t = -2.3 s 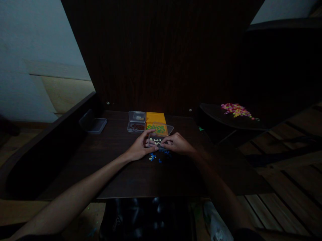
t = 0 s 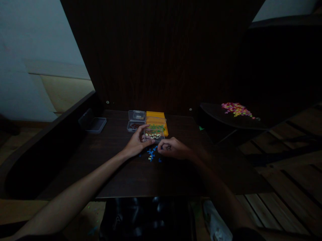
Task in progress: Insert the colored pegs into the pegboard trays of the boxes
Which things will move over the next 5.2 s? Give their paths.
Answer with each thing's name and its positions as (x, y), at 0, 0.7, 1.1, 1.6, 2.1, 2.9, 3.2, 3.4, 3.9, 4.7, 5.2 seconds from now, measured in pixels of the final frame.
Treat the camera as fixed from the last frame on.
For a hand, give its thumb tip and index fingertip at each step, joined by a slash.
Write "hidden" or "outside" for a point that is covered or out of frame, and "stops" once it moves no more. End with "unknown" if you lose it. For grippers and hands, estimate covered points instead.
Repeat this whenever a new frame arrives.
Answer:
left hand: (155, 141)/(150, 126) (156, 143)/(152, 127) (157, 144)/(152, 128) (157, 145)/(153, 128) (157, 144)/(153, 128) (156, 144)/(153, 128) (156, 144)/(153, 128) (157, 145)/(153, 128) (157, 145)/(153, 129) stops
right hand: (159, 152)/(159, 152) (164, 141)/(165, 142) (164, 142)/(164, 141) (163, 140)/(164, 141) (167, 134)/(169, 139) (166, 137)/(165, 138) (166, 137)/(164, 139) (166, 137)/(164, 139) (164, 139)/(164, 140) (163, 144)/(165, 142) (163, 146)/(163, 145)

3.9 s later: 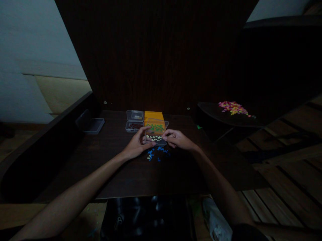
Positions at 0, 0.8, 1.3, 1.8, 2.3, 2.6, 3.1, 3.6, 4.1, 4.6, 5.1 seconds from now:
right hand: (163, 139)/(163, 139) (162, 143)/(163, 142) (161, 145)/(162, 145) (162, 143)/(161, 144) (163, 139)/(162, 139) (156, 157)/(154, 154) (150, 158)/(148, 157) (148, 161)/(147, 157) (150, 163)/(148, 156) (153, 158)/(151, 155) (153, 158)/(150, 155)

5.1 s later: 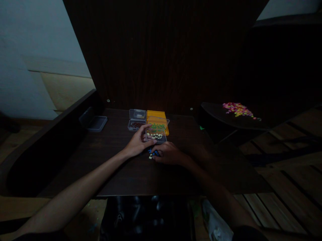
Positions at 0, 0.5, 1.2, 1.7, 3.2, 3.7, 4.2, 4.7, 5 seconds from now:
left hand: (156, 142)/(153, 127) (156, 142)/(152, 127) (156, 142)/(153, 127) (157, 142)/(152, 127) (159, 148)/(157, 131) (157, 145)/(154, 128) (156, 142)/(152, 125) (153, 139)/(149, 123) (153, 140)/(150, 124)
right hand: (154, 158)/(152, 154) (153, 160)/(151, 155) (153, 159)/(151, 157) (153, 161)/(151, 157) (164, 147)/(165, 145) (167, 138)/(166, 140) (168, 128)/(171, 137) (167, 129)/(168, 136) (166, 129)/(165, 128)

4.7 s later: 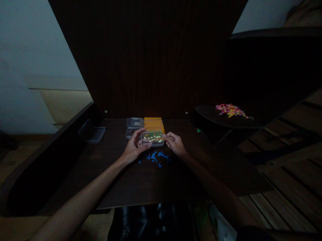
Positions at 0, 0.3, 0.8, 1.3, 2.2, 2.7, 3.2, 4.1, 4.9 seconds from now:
clear hinged box with pale yellow pegs: (151, 138) (153, 139) (154, 137) (153, 139) (115, 119) (118, 122) stops
clear hinged box for blue pegs: (93, 133) (93, 133) (93, 133) (93, 133) (93, 133) (93, 133) (93, 133) (91, 123) (156, 139)
left hand: (151, 146)/(146, 130) (151, 147)/(147, 131) (153, 148)/(147, 131) (146, 150)/(157, 146) (116, 131)/(121, 127) (118, 133)/(122, 130) (116, 131)/(118, 122) (108, 131)/(106, 124) (150, 154)/(164, 148)
right hand: (163, 135)/(166, 141) (163, 135)/(162, 134) (164, 135)/(163, 135) (161, 137)/(160, 137) (161, 138)/(159, 139) (161, 138)/(160, 139) (161, 139)/(160, 139) (163, 139)/(161, 138) (165, 133)/(160, 137)

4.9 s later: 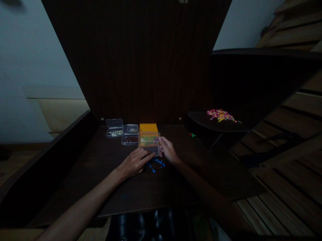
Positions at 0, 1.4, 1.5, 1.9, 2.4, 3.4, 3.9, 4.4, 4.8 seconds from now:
clear hinged box for blue pegs: (149, 145) (143, 140) (142, 140) (143, 141) (144, 142) (143, 143) (144, 143) (144, 144) (146, 146)
blue peg: hidden hidden hidden hidden hidden hidden hidden (160, 159) (158, 151)
left hand: (145, 160)/(158, 154) (145, 151)/(136, 133) (144, 149)/(134, 132) (145, 150)/(136, 132) (147, 152)/(138, 133) (147, 151)/(137, 131) (147, 152)/(138, 132) stops
right hand: (159, 138)/(155, 142) (161, 150)/(164, 152) (164, 162)/(165, 161) (162, 162)/(162, 162) (162, 163)/(161, 163) (163, 166)/(165, 164) (163, 161)/(161, 160) (162, 162)/(161, 161) (158, 153)/(160, 151)

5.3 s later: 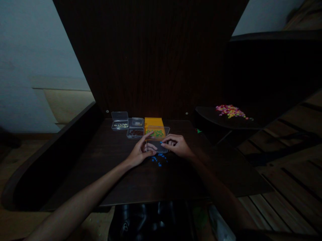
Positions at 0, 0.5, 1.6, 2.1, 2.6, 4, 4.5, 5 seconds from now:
clear hinged box for blue pegs: (157, 143) (157, 143) (149, 136) (149, 137) (150, 137) (153, 140) (148, 136) (148, 136)
left hand: (157, 153)/(154, 132) (156, 154)/(155, 134) (150, 144)/(144, 127) (150, 144)/(144, 128) (151, 145)/(145, 128) (153, 149)/(150, 131) (149, 143)/(144, 128) (150, 143)/(145, 128)
right hand: (161, 145)/(162, 143) (161, 147)/(157, 148) (167, 151)/(166, 152) (169, 151)/(167, 152) (168, 150)/(166, 151) (166, 140)/(165, 141) (164, 151)/(161, 152) (162, 152)/(161, 151)

